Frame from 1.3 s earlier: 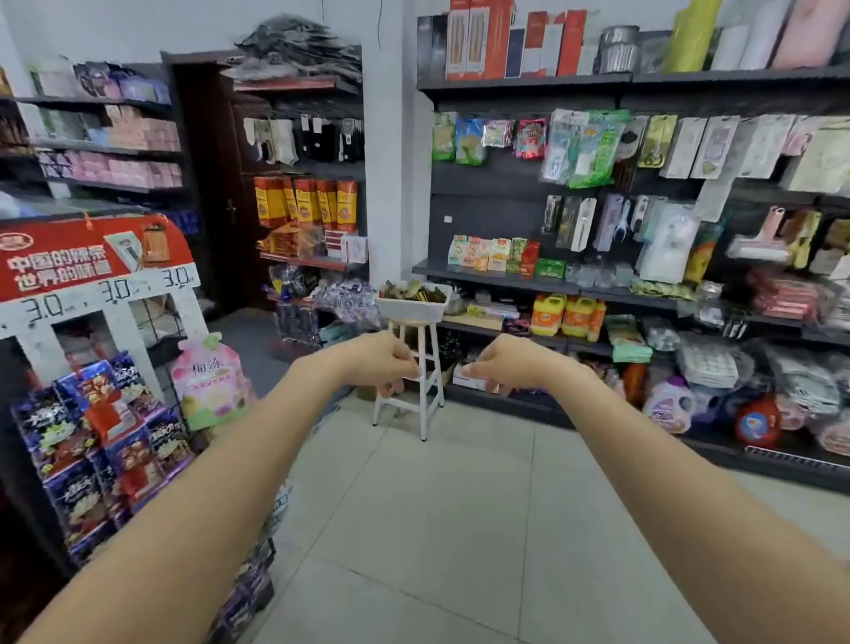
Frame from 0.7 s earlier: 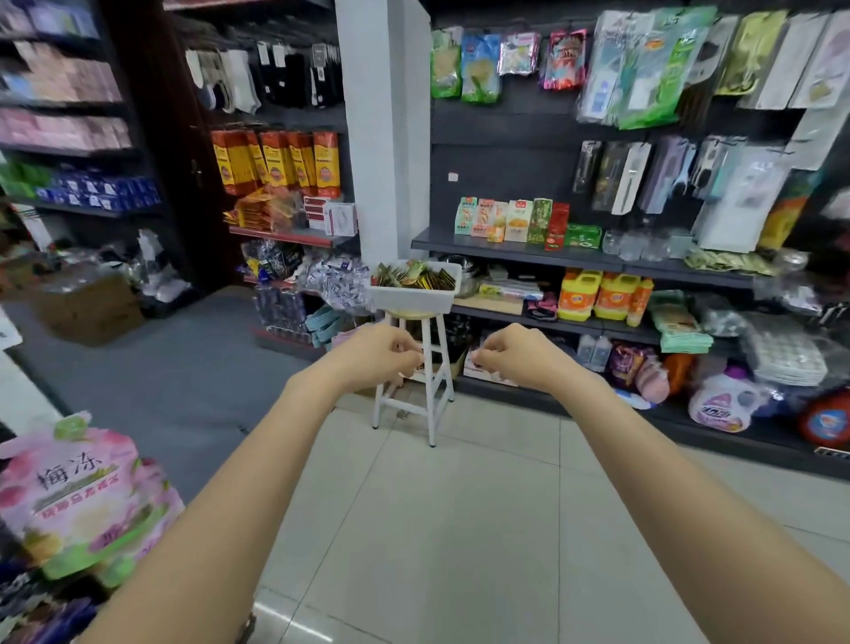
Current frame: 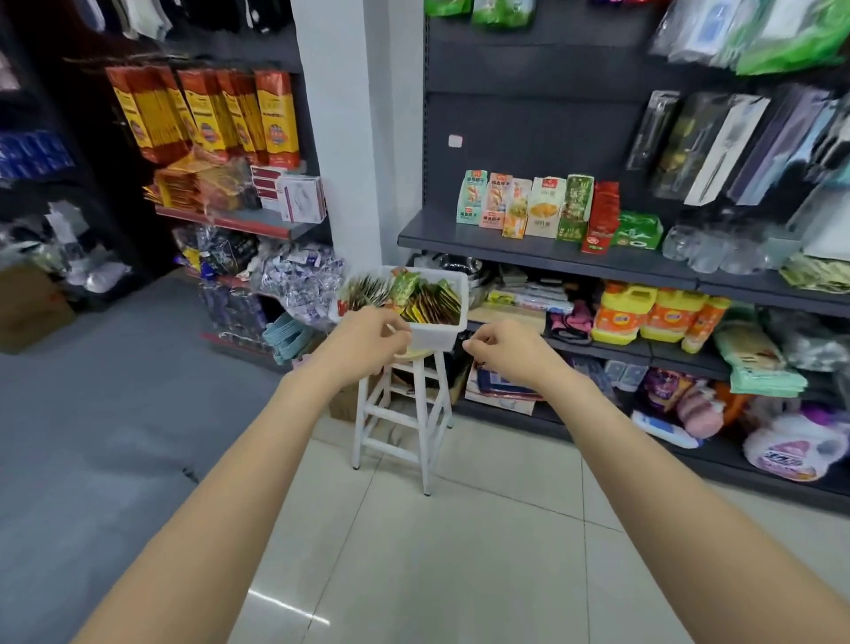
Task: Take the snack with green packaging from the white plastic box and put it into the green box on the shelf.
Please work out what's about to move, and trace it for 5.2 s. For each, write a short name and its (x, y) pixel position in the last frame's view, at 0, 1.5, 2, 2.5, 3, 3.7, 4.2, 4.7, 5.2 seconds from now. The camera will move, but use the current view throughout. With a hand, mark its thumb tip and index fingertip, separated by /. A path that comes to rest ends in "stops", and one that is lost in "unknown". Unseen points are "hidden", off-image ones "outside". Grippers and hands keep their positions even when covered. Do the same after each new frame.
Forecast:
green snack packet: hidden (397, 278) (400, 264) (398, 257) (416, 215) (536, 188) (561, 147) (564, 146) (567, 152)
green snack packet: hidden (438, 278) (437, 284) (435, 276) (448, 229) (559, 199) (589, 158) (582, 176) (581, 189)
left hand: (407, 331)/(414, 335) (405, 277)/(407, 269) (405, 262)/(404, 262) (401, 252)/(403, 252) (424, 211)/(425, 209) (542, 183)/(544, 182) (553, 143)/(557, 138) (556, 142)/(560, 138) (560, 149)/(563, 147)
right hand: (465, 339)/(468, 356) (436, 276)/(442, 276) (433, 290)/(436, 285) (443, 271)/(444, 270) (457, 227)/(463, 214) (568, 183)/(568, 176) (604, 147)/(604, 144) (593, 163)/(591, 160) (590, 178)/(587, 177)

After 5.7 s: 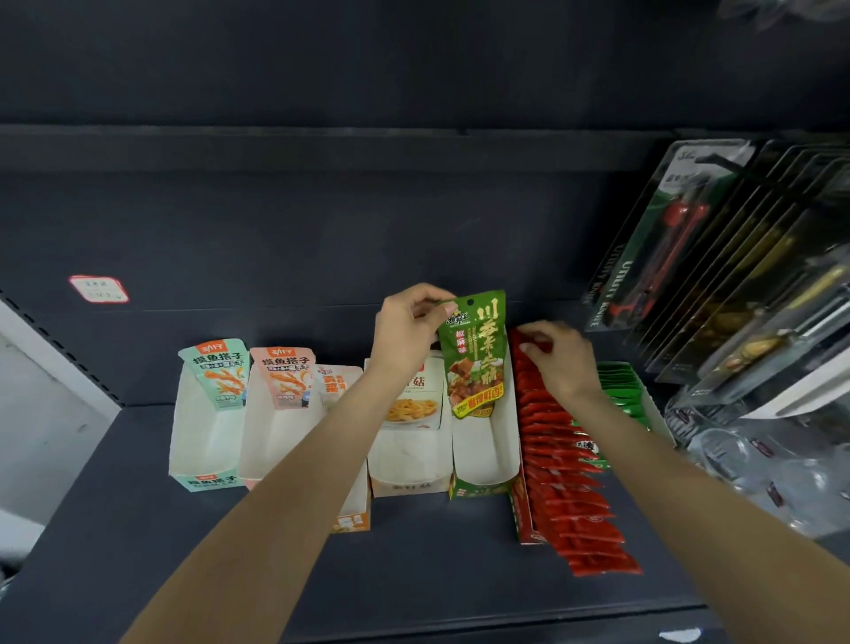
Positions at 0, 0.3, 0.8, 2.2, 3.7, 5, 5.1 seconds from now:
green snack packet: (474, 353) (479, 369) (475, 379) (472, 398) stops
left hand: (451, 305)/(458, 302) (469, 329)/(475, 327) (456, 333)/(462, 334) outside outside outside outside
right hand: (523, 343)/(517, 328) (521, 355)/(521, 330) (516, 359)/(517, 329) outside outside outside outside

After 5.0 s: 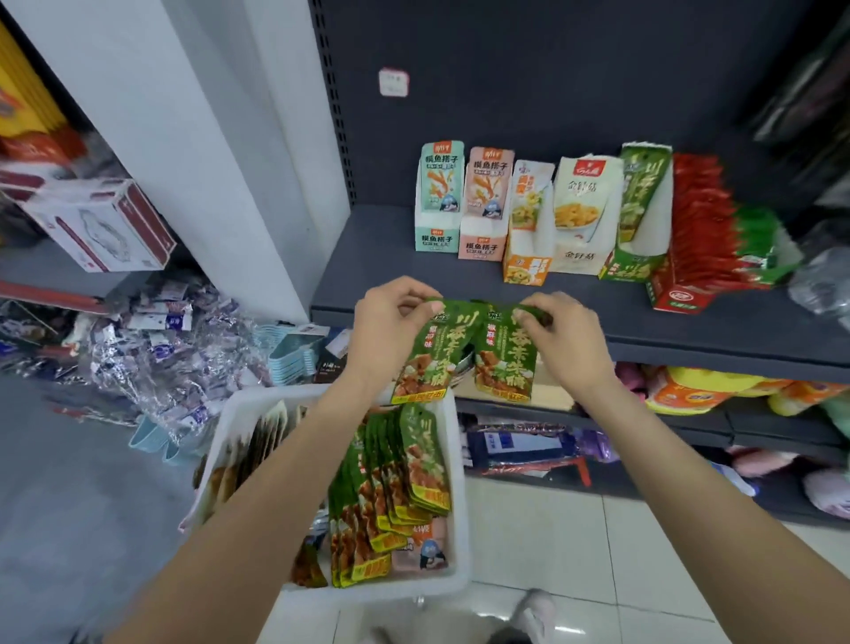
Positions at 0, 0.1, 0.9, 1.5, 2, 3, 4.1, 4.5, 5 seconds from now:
green snack packet: (506, 352) (554, 320) (703, 148) (668, 165) (654, 181) hidden hidden hidden hidden
green snack packet: (436, 352) (478, 328) (636, 157) (634, 151) (638, 146) (642, 200) stops
left hand: (440, 304)/(443, 300) (483, 283)/(485, 280) (634, 109)/(642, 103) (628, 107)/(635, 99) (630, 105)/(637, 96) (640, 158)/(646, 157) (551, 273)/(549, 267) (399, 423)/(397, 415) (351, 477)/(335, 432)
right hand: (517, 309)/(513, 310) (558, 290)/(551, 285) (722, 119)/(714, 115) (681, 146)/(672, 141) (667, 164)/(656, 160) (684, 180)/(686, 168) (600, 273)/(586, 262) (473, 411)/(460, 402) (399, 462)/(407, 423)

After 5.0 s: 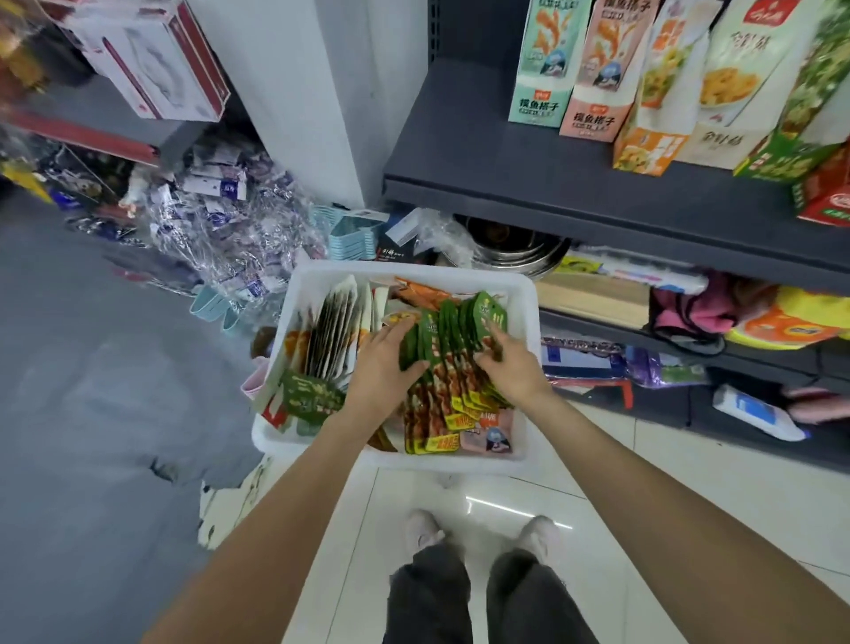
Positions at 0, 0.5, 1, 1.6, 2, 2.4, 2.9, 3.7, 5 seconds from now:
green snack packet: (490, 345) (479, 348) (460, 364) (492, 356) (482, 345) (481, 332) (690, 215) outside outside
green snack packet: hidden hidden hidden hidden (379, 373) (375, 314) (591, 186) outside outside
left hand: (426, 358)/(410, 312) (426, 364)/(418, 312) (423, 345)/(420, 316) (409, 324)/(414, 314) (405, 312)/(395, 311) (375, 261)/(378, 261) (629, 95)/(638, 99) outside outside
right hand: (476, 351)/(485, 314) (462, 367)/(483, 339) (458, 331)/(466, 341) (511, 300)/(516, 320) (496, 286)/(503, 305) (500, 266)/(490, 275) (738, 155)/(730, 158) outside outside

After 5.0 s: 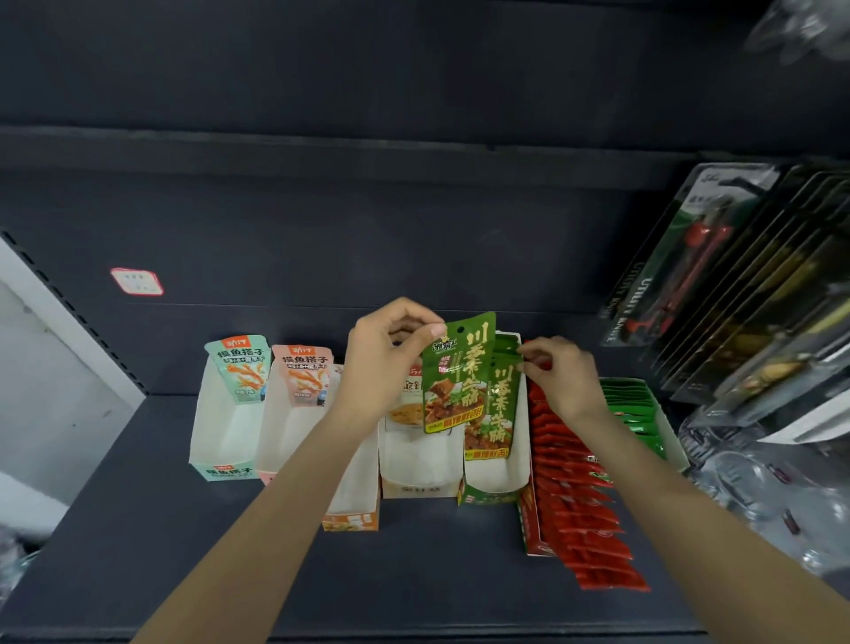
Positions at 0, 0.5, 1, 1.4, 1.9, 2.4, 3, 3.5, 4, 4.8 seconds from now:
green snack packet: (494, 405) (491, 432) hidden hidden hidden hidden hidden hidden hidden hidden
green snack packet: (458, 372) (497, 377) (492, 412) stops
left hand: (441, 326)/(444, 325) (492, 332)/(495, 334) (477, 359)/(486, 349) (474, 368)/(476, 354) (360, 542)/(366, 529) outside outside outside outside outside
right hand: (521, 366)/(518, 351) (529, 346)/(521, 329) (519, 369)/(512, 362) (517, 374)/(513, 358) (440, 548)/(424, 529) outside outside outside outside outside

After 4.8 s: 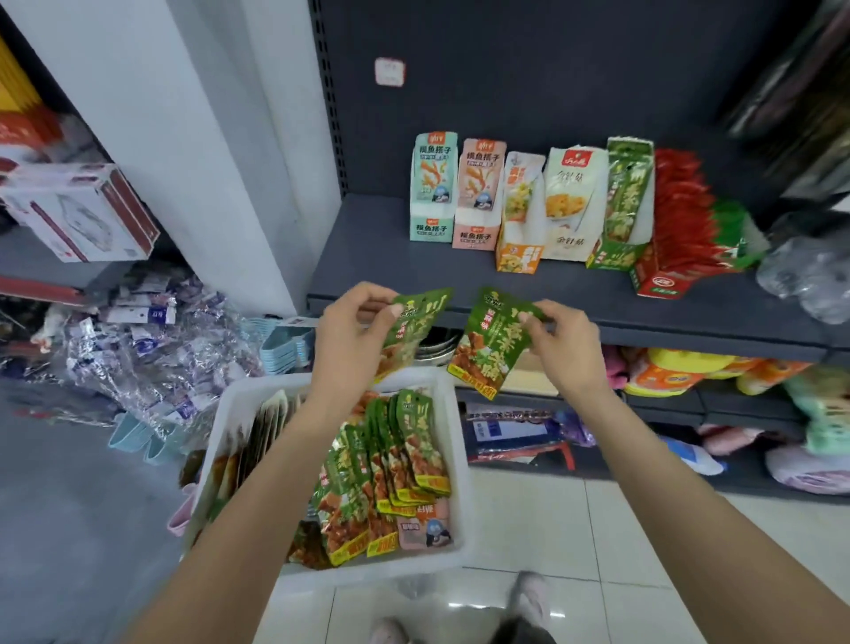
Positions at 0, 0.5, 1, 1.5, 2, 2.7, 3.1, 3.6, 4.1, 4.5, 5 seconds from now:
green snack packet: (493, 343) (694, 230) (680, 156) (682, 138) (651, 169) (645, 197) hidden hidden hidden hidden hidden
green snack packet: (409, 332) (586, 232) (603, 171) (609, 157) (609, 155) (643, 149) (625, 196) (617, 217) (620, 201) stops
left hand: (396, 304)/(399, 303) (599, 184)/(607, 178) (616, 115)/(624, 108) (619, 104)/(629, 94) (617, 104)/(630, 94) (648, 96)/(657, 85) (632, 145)/(632, 142) (618, 158)/(614, 153) (581, 197)/(579, 195) (445, 396)/(448, 394) (345, 453)/(331, 425)
right hand: (522, 313)/(517, 317) (712, 206)/(701, 204) (694, 135)/(687, 134) (693, 123)/(685, 122) (657, 157)/(651, 152) (679, 141)/(679, 111) (666, 153)/(662, 148) (658, 168)/(653, 157) (623, 208)/(610, 203) (511, 374)/(497, 371) (404, 440)/(404, 411)

